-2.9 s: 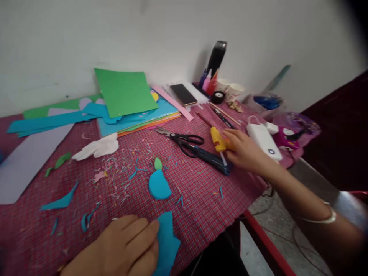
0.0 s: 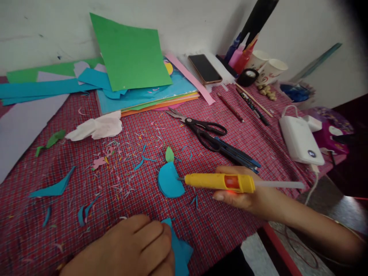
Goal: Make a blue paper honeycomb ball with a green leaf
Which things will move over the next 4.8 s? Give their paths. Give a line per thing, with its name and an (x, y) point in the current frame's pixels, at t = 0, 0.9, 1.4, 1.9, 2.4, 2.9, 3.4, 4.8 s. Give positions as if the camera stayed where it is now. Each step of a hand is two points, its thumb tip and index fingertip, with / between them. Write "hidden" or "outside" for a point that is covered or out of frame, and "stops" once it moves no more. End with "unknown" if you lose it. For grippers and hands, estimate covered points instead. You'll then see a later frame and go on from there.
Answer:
yellow hot glue gun: (221, 182) (227, 196) (213, 183) (203, 175) (205, 184) (212, 194) (226, 200) (210, 184)
left hand: (170, 258)/(164, 255) (171, 257)/(172, 250) (166, 258)/(172, 251) (166, 252)/(170, 250) (166, 255)/(170, 249) (173, 247)/(173, 246) (167, 250)/(171, 250) (162, 251)/(170, 246)
right hand: (209, 193)/(223, 192) (216, 211)/(229, 204) (198, 196)/(214, 191) (190, 187)/(206, 184) (192, 197)/(209, 191) (200, 208)/(216, 201) (212, 213)/(228, 206) (198, 196)/(215, 193)

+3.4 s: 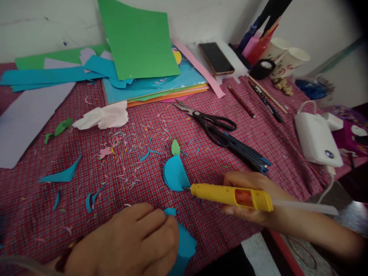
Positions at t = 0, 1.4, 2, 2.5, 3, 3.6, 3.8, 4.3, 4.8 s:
yellow hot glue gun: (233, 196) (216, 180) (275, 145) (259, 117) (266, 122) stops
blue paper semicircle: (181, 234) (180, 234) (178, 217) (161, 180) (169, 182) (172, 175) stops
left hand: (173, 242)/(176, 242) (167, 242)/(175, 237) (145, 232)/(171, 217) (144, 204)/(159, 196) (145, 197)/(158, 189) (149, 186)/(163, 181) (152, 185)/(165, 180) stops
right hand: (218, 209)/(234, 202) (204, 191)/(222, 189) (256, 162)/(267, 120) (262, 128)/(262, 109) (196, 171)/(188, 172) (194, 171)/(186, 172) (194, 171)/(186, 172) (194, 170)/(186, 172) (195, 172)/(188, 174)

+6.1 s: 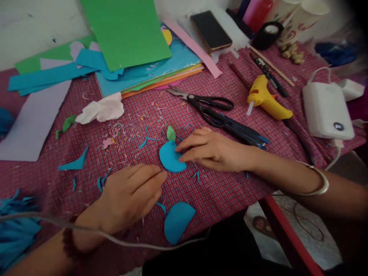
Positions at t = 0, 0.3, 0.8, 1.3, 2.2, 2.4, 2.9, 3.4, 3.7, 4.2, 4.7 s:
yellow hot glue gun: (266, 100) (266, 100) (261, 97) (313, 86) (212, 151) (212, 151) (220, 165) (226, 173) (220, 173) (203, 155) (201, 155)
blue paper semicircle: (178, 222) (185, 215) (174, 229) (180, 195) (181, 195) (180, 193) (178, 188) (178, 188) (178, 188) (178, 188) (179, 198)
left hand: (159, 184)/(166, 178) (175, 224)/(188, 204) (167, 226)/(172, 237) (165, 201)/(178, 196) (161, 196)/(176, 194) (160, 195)/(174, 193) (164, 191)/(173, 190) (164, 191)/(171, 190) (166, 191)/(172, 189) (164, 190)/(173, 190) (165, 203)/(174, 201)
right hand: (192, 160)/(182, 165) (195, 153)/(192, 157) (268, 111)/(267, 93) (279, 109)/(273, 100) (203, 165)/(205, 159) (203, 167)/(205, 159) (210, 182)/(216, 176) (216, 189)/(224, 185) (210, 192)/(224, 185) (194, 170)/(206, 167) (194, 167)/(204, 162)

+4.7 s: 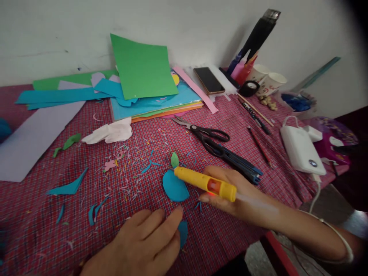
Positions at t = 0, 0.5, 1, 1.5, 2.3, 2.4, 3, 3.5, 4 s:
yellow hot glue gun: (206, 183) (248, 130) (251, 137) stops
blue paper semicircle: (183, 232) (156, 185) (160, 186) (167, 208) (172, 186) (173, 185) (176, 184) stops
left hand: (169, 239)/(177, 236) (150, 180)/(146, 159) (145, 200)/(152, 192) (137, 244)/(165, 230) (153, 208)/(163, 200) (154, 207)/(164, 200) (164, 202)/(171, 199) (165, 200)/(171, 196) (166, 199)/(172, 195)
right hand: (200, 196)/(208, 191) (251, 137)/(244, 128) (248, 157)/(239, 153) (178, 212)/(189, 221) (193, 187)/(189, 189) stops

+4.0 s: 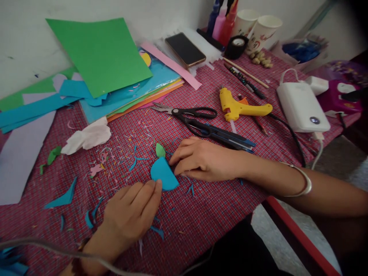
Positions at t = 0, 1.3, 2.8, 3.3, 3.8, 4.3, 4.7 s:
blue paper stack with green leaf: (164, 170) (164, 173) (166, 179) (161, 177) (144, 194) (142, 257) outside
left hand: (155, 191)/(162, 186) (168, 194)/(154, 166) (166, 172)/(157, 172) (156, 185)/(141, 189) (151, 213)/(141, 200) (125, 274)/(116, 244) unknown
right hand: (179, 176)/(176, 179) (178, 183)/(182, 180) (179, 177)/(181, 179) (179, 184)/(167, 178) (160, 199)/(155, 195) outside unknown

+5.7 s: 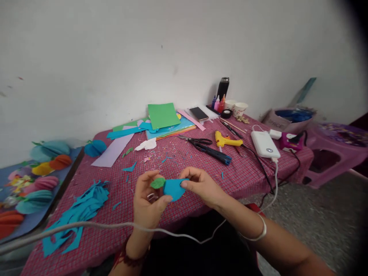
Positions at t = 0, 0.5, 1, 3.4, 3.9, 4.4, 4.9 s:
blue paper stack with green leaf: (172, 189) (183, 210) (181, 219) (159, 227) (168, 225) stops
black-handled scissors: (195, 142) (195, 142) (195, 142) (192, 132) (206, 211) (202, 220) (201, 221)
left hand: (171, 193)/(157, 175) (172, 221)/(173, 196) (178, 221)/(179, 218) (158, 208)/(160, 215) (167, 227)/(168, 225) (167, 230)/(170, 226) (163, 231)/(170, 228)
right hand: (180, 184)/(182, 182) (185, 207)/(177, 200) (190, 195)/(185, 201) (192, 140)/(192, 132) (222, 234)/(200, 203) (218, 235)/(194, 210) (218, 240)/(193, 213)

